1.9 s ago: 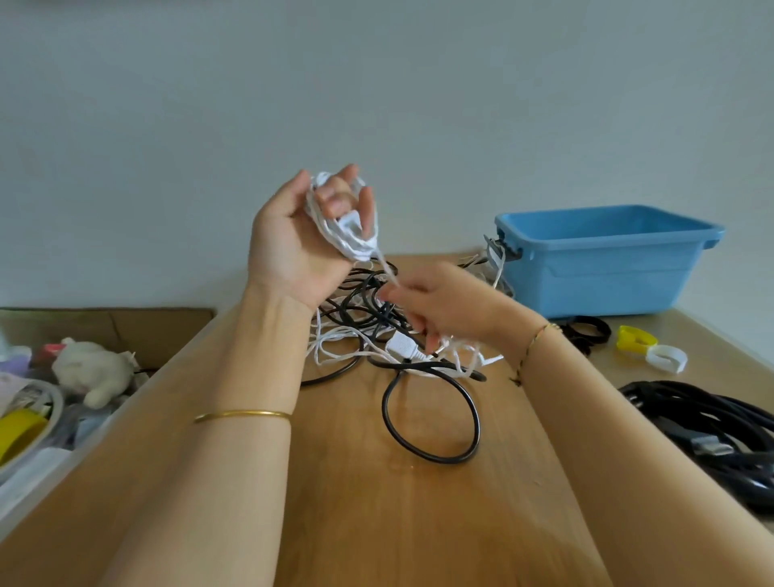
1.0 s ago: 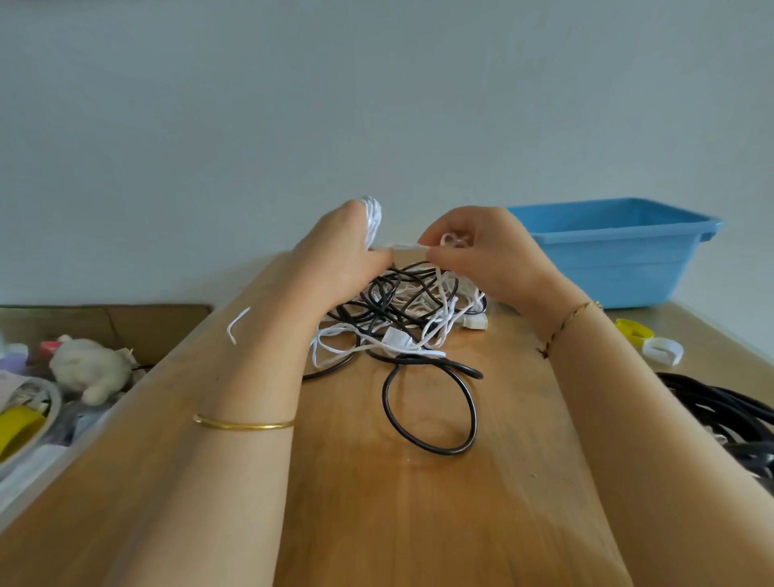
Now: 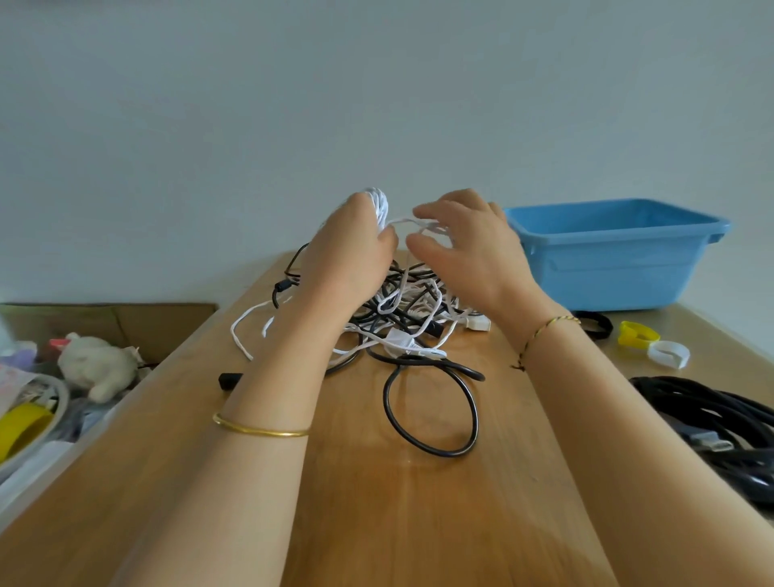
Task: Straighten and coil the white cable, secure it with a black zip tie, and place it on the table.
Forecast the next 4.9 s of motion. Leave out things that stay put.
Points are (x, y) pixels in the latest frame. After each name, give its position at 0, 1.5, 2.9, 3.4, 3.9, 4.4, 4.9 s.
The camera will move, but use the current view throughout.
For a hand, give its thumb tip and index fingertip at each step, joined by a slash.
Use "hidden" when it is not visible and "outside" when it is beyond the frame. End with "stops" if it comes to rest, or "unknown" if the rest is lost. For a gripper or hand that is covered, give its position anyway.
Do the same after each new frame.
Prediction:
white cable with plug: (379, 211) (385, 251) (367, 228) (374, 254) (336, 224) (381, 226) (362, 223)
left hand: (379, 220)/(369, 229) (406, 222)/(423, 234) (393, 238)/(369, 251) (393, 209)/(406, 230) (316, 187)/(325, 196) (398, 229)/(387, 259) (339, 150)/(389, 180)
right hand: (414, 230)/(412, 214) (430, 208)/(420, 229) (442, 245)/(446, 243) (467, 249)/(458, 267) (394, 317)/(364, 301) (442, 228)/(442, 210) (428, 258)/(431, 280)

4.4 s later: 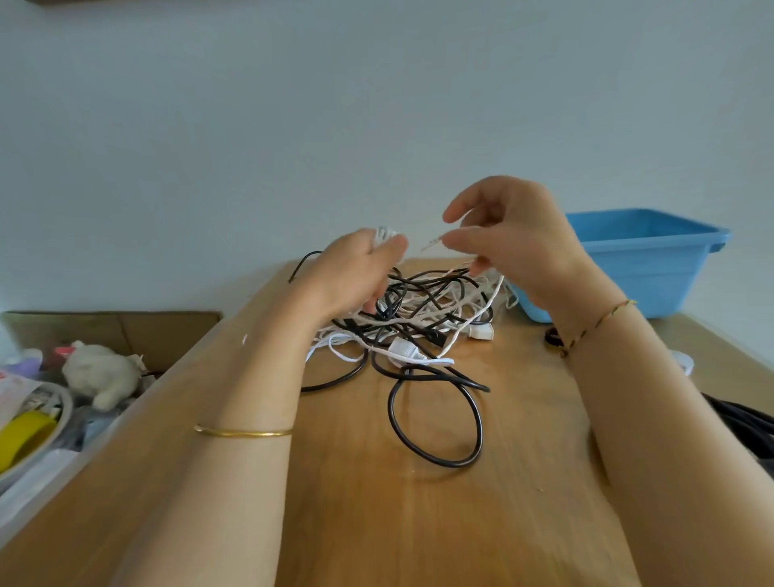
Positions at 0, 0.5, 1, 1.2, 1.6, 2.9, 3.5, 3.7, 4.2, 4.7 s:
white cable with plug: (385, 237) (366, 234) (326, 245) (352, 218) (397, 269) (357, 282) (362, 246) (343, 246) (371, 279) (380, 256)
left hand: (401, 240)/(390, 269) (344, 165)/(393, 193) (305, 209)/(311, 220) (364, 230)/(365, 241) (417, 226)/(425, 259) (397, 233)/(394, 266) (329, 180)/(373, 196) (316, 191)/(333, 211) (398, 234)/(392, 267) (381, 202)/(387, 224)
right hand: (445, 239)/(445, 221) (431, 268)/(434, 290) (380, 305)/(385, 319) (424, 224)/(410, 228) (445, 229)/(429, 238) (438, 226)/(412, 232) (401, 291)/(400, 307) (380, 309)/(378, 320) (420, 243)/(413, 242) (416, 233)/(394, 239)

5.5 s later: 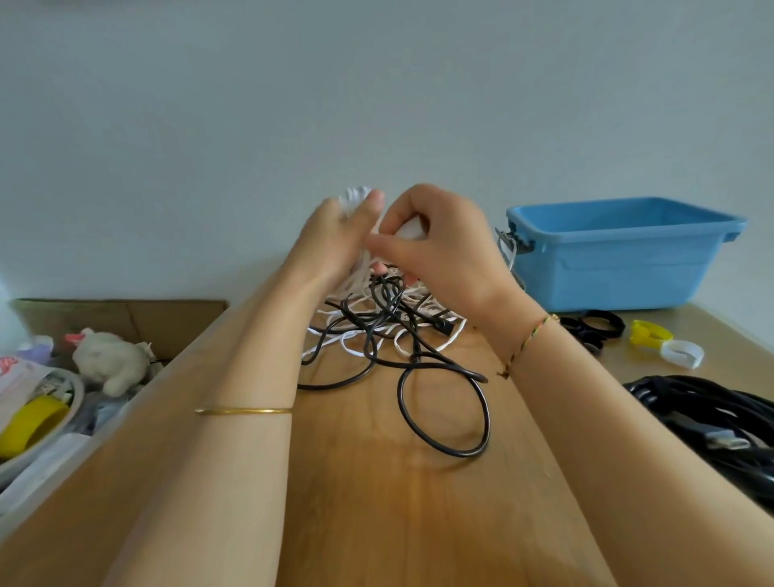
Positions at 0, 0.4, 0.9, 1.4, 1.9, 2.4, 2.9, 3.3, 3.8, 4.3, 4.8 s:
white cable with plug: (359, 254) (401, 293) (428, 308) (500, 305) (549, 322) (546, 300) (536, 300) (484, 297) (406, 290) (403, 266) (418, 293)
black strap tie: (601, 323) (601, 323) (601, 323) (601, 323) (601, 323) (601, 323) (608, 322) (573, 299) (428, 262) (421, 280) (429, 272)
left hand: (377, 186)/(381, 237) (413, 185)/(443, 281) (431, 208)/(468, 281) (533, 285)/(518, 275) (561, 261)/(538, 273) (530, 249)/(519, 263) (520, 251)/(510, 265) (458, 247)/(449, 263) (377, 232)/(366, 250) (392, 231)/(382, 244) (421, 241)/(407, 253)
right hand: (367, 238)/(383, 236) (401, 211)/(418, 231) (437, 209)/(465, 251) (534, 212)/(555, 247) (583, 242)/(590, 268) (605, 308)/(593, 311) (613, 317)/(617, 323) (560, 279)/(555, 282) (436, 257)/(425, 259) (426, 277)/(409, 288) (440, 246)/(423, 252)

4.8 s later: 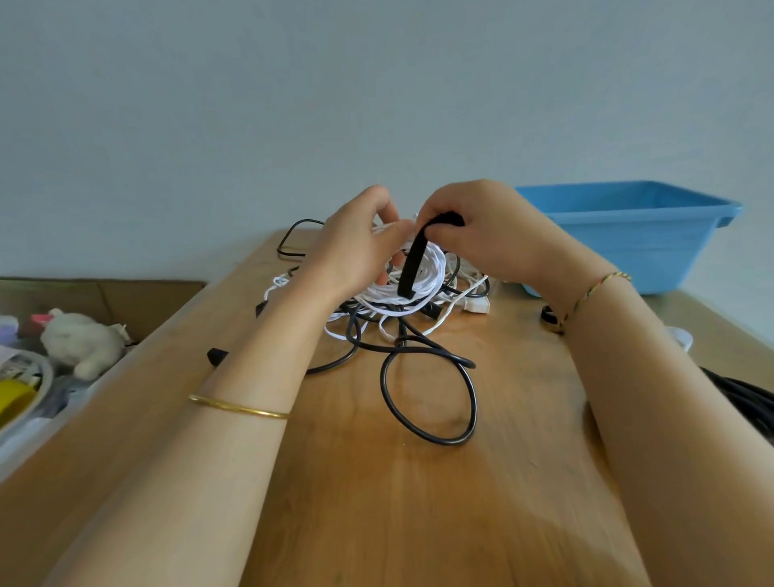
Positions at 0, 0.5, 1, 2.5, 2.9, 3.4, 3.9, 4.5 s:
white cable with plug: (405, 274) (407, 274) (396, 276) (399, 277) (400, 274) (433, 280) (437, 285) (441, 283)
black strap tie: (417, 248) (420, 234) (401, 201) (422, 229) (415, 224) (433, 216) (440, 215) (443, 232)
left hand: (410, 217)/(394, 230) (405, 212)/(388, 226) (400, 206)/(389, 223) (390, 201)/(393, 248) (376, 221)/(385, 248) (415, 228)/(415, 236) (422, 217)/(419, 229) (444, 244)/(424, 213)
right hand: (429, 223)/(411, 230) (431, 207)/(414, 211) (419, 253)/(411, 247) (406, 219)/(425, 228) (404, 225)/(408, 217) (432, 197)/(428, 197) (429, 200)/(433, 194) (434, 209)/(457, 149)

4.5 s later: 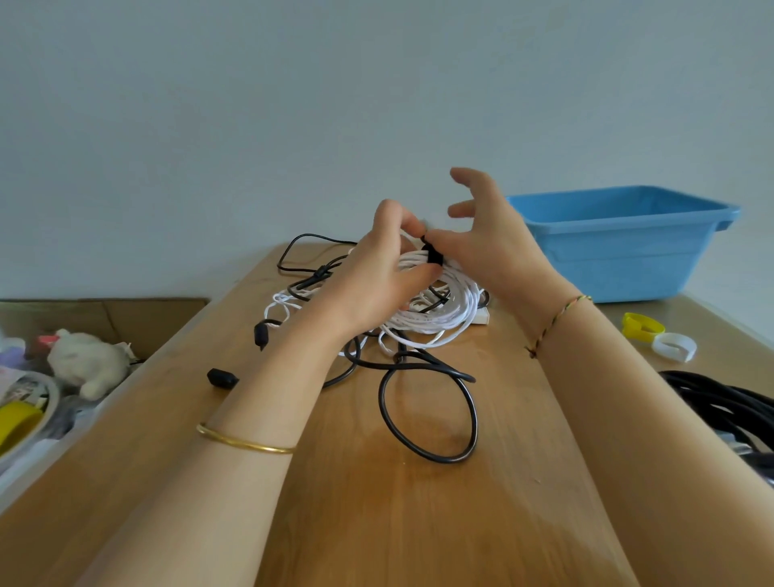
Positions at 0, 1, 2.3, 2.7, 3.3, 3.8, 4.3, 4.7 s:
white cable with plug: (438, 298) (400, 245) (414, 237) (392, 265) (394, 269) (418, 279) (405, 275) (410, 297)
black strap tie: (433, 252) (383, 217) (404, 219) (377, 220) (374, 219) (400, 228) (390, 221) (409, 237)
left hand: (438, 259)/(417, 229) (387, 218)/(381, 217) (408, 220)/(393, 215) (380, 216)/(364, 212) (382, 216)/(373, 215) (413, 229)/(412, 237) (396, 233)/(391, 229) (413, 238)/(374, 172)
right hand: (428, 224)/(449, 164) (397, 253)/(408, 248) (409, 256)/(403, 275) (398, 248)/(402, 275) (401, 226)/(395, 255) (412, 218)/(406, 242) (419, 223)/(396, 211) (409, 242)/(396, 225)

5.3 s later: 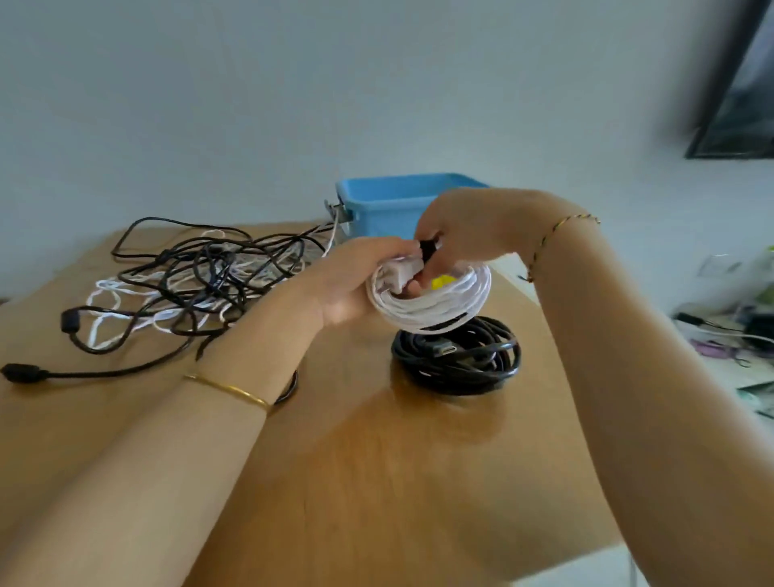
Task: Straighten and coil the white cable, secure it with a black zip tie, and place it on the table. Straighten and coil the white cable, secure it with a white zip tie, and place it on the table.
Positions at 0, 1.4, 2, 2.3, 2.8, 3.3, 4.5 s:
white cable with plug: (429, 294) (391, 320) stops
long loose black cable: (200, 327) (200, 327) (185, 291) (165, 208) (120, 139) (113, 116) (101, 203)
left hand: (424, 248)/(434, 247) (293, 251)/(310, 256) (188, 271)/(197, 284) (156, 255)/(150, 218) (202, 222)/(177, 197) (120, 153)/(126, 153) (5, 167)/outside
right hand: (404, 281)/(437, 268) (366, 253)/(373, 273) (239, 251)/(229, 266) (249, 155)/(210, 125) (167, 44)/(120, 7) (231, 80)/(215, 66) (231, 201)/(267, 204)

